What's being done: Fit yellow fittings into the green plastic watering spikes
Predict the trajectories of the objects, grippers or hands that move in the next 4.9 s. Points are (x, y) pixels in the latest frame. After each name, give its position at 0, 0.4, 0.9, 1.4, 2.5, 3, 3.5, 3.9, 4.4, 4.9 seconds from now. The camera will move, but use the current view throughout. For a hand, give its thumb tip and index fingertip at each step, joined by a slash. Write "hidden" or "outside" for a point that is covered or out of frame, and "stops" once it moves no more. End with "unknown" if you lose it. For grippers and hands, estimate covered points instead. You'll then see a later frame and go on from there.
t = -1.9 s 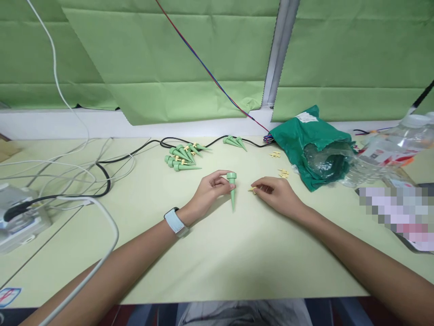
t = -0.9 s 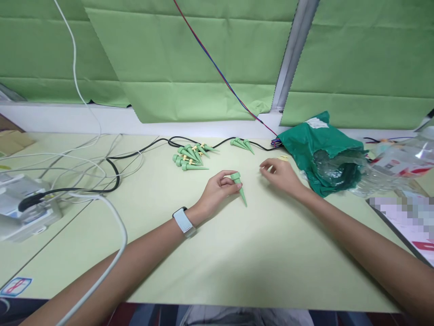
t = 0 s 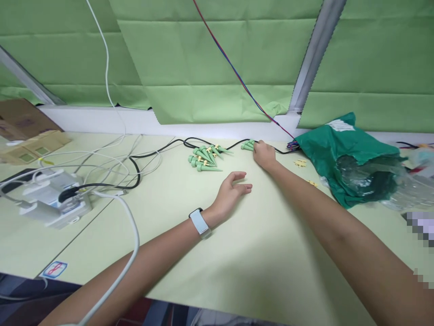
green plastic watering spike: (252, 144) (263, 146) stops
green plastic watering spike: (223, 150) (223, 150) (234, 141) (250, 182) (263, 191) (263, 188) stops
yellow cross-shaped fitting: hidden hidden hidden (251, 177) (262, 199) (261, 195) stops
left hand: (249, 186)/(248, 177) (248, 184)/(244, 178) (248, 184)/(244, 179) (252, 177)/(251, 179) (263, 198)/(264, 185) (264, 194)/(264, 182) (264, 197)/(264, 183) (265, 195)/(264, 181) (266, 195)/(264, 181) (266, 194)/(267, 184)
right hand: (256, 149)/(254, 150) (232, 150)/(234, 152) (245, 145)/(240, 146) (260, 197)/(258, 200) (263, 202)/(266, 215) (264, 199)/(263, 207) (265, 200)/(266, 208) (265, 199)/(264, 206) (264, 199)/(268, 209) (265, 199)/(264, 204)

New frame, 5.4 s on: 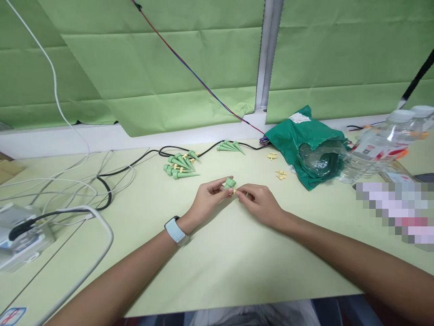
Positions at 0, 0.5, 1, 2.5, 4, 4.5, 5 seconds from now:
green plastic watering spike: (229, 183) (229, 183) (230, 183) (227, 182) (232, 195) (224, 189) (225, 190)
yellow cross-shaped fitting: (235, 190) (235, 190) (235, 192) (231, 189) (240, 191) (247, 185) (244, 189)
left hand: (234, 189)/(235, 179) (234, 188)/(235, 178) (234, 188)/(235, 177) (231, 186)/(233, 177) (236, 194)/(233, 185) (227, 184)/(222, 183) (228, 184)/(224, 182)
right hand: (239, 193)/(236, 197) (238, 193)/(236, 196) (239, 195)/(239, 195) (274, 174)/(274, 174) (238, 194)/(240, 202) (244, 186)/(248, 196) (247, 190)/(242, 190)

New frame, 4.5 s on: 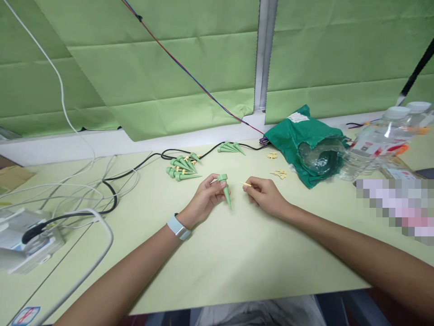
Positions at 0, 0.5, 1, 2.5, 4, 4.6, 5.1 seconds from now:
green plastic watering spike: (225, 189) (226, 190) (227, 190) (237, 150) (233, 147) stops
yellow cross-shaped fitting: (248, 185) (245, 189) (265, 152) hidden hidden hidden hidden
left hand: (227, 184)/(222, 184) (228, 184)/(225, 182) (228, 185)/(226, 183) (221, 181)/(214, 172) (222, 185)/(220, 181) (215, 183)/(209, 176) (209, 178)/(205, 174)
right hand: (244, 186)/(249, 195) (247, 189)/(243, 190) (266, 156)/(265, 159) (243, 157)/(243, 157) (224, 157)/(224, 158) (208, 159)/(209, 162) (208, 160)/(208, 164)

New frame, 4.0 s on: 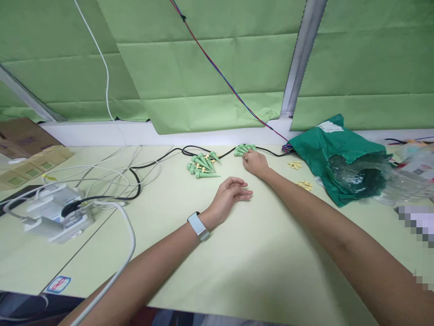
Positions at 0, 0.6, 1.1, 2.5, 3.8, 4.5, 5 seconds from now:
green plastic watering spike: (215, 157) (215, 157) (223, 151) (253, 194) (254, 189) stops
yellow cross-shaped fitting: hidden hidden (226, 148) (256, 202) (258, 196) stops
left hand: (244, 187)/(242, 184) (237, 185)/(231, 176) (232, 179)/(227, 174) (256, 201)/(249, 206) (256, 194)/(255, 197) (258, 195)/(254, 200) (257, 193)/(252, 199)
right hand: (245, 158)/(243, 160) (228, 159)/(229, 161) (228, 160)/(228, 164) (256, 204)/(256, 215) (259, 198)/(257, 203) (258, 199)/(261, 206) (257, 199)/(261, 203)

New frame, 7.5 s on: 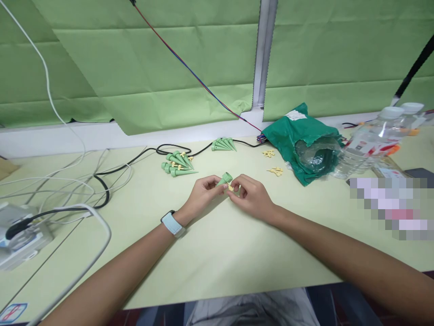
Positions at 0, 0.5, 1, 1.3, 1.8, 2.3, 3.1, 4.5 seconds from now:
green plastic watering spike: (224, 179) (224, 178) (222, 176) (222, 175) (221, 176) (229, 182) (237, 193) (234, 191)
yellow cross-shaped fitting: (231, 187) (230, 187) (228, 184) (227, 183) (227, 183) (234, 190) (241, 189) (241, 188)
small yellow valve pin: hidden (233, 188) (233, 189) (246, 184) hidden hidden hidden hidden
left hand: (229, 185)/(226, 190) (229, 184)/(224, 190) (226, 182)/(223, 188) (225, 181)/(223, 187) (225, 182)/(224, 186) (233, 189)/(231, 191) (239, 197)/(234, 201) (235, 193)/(235, 195)
right hand: (230, 191)/(234, 192) (232, 191)/(234, 191) (234, 192)/(234, 191) (248, 185)/(247, 188) (270, 172)/(271, 176) (249, 186)/(248, 184) (239, 189)/(240, 196) (242, 191)/(243, 198)

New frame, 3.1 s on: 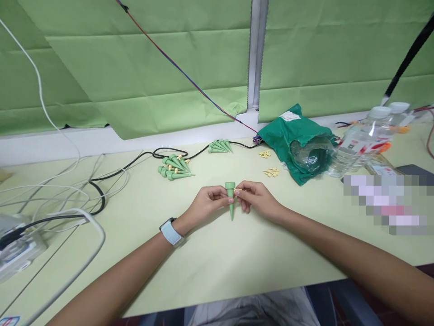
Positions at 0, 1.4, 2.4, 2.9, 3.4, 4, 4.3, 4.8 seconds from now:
green plastic watering spike: (231, 197) (227, 194) (219, 191) (216, 188) (204, 178) (229, 144) (228, 144) (222, 145)
yellow cross-shaped fitting: (237, 191) (237, 190) (267, 149) (261, 156) hidden hidden hidden hidden
left hand: (235, 200)/(231, 204) (231, 196)/(231, 198) (228, 192)/(226, 195) (228, 191)/(228, 191) (219, 183)/(219, 179) (217, 186)/(215, 181) (216, 186)/(215, 181) (206, 181)/(206, 180)
right hand: (235, 191)/(236, 198) (238, 193)/(240, 200) (268, 147)/(267, 149) (262, 150)/(260, 148) (221, 184)/(221, 186) (232, 148)/(233, 147) (230, 148)/(233, 147) (206, 163)/(205, 164)

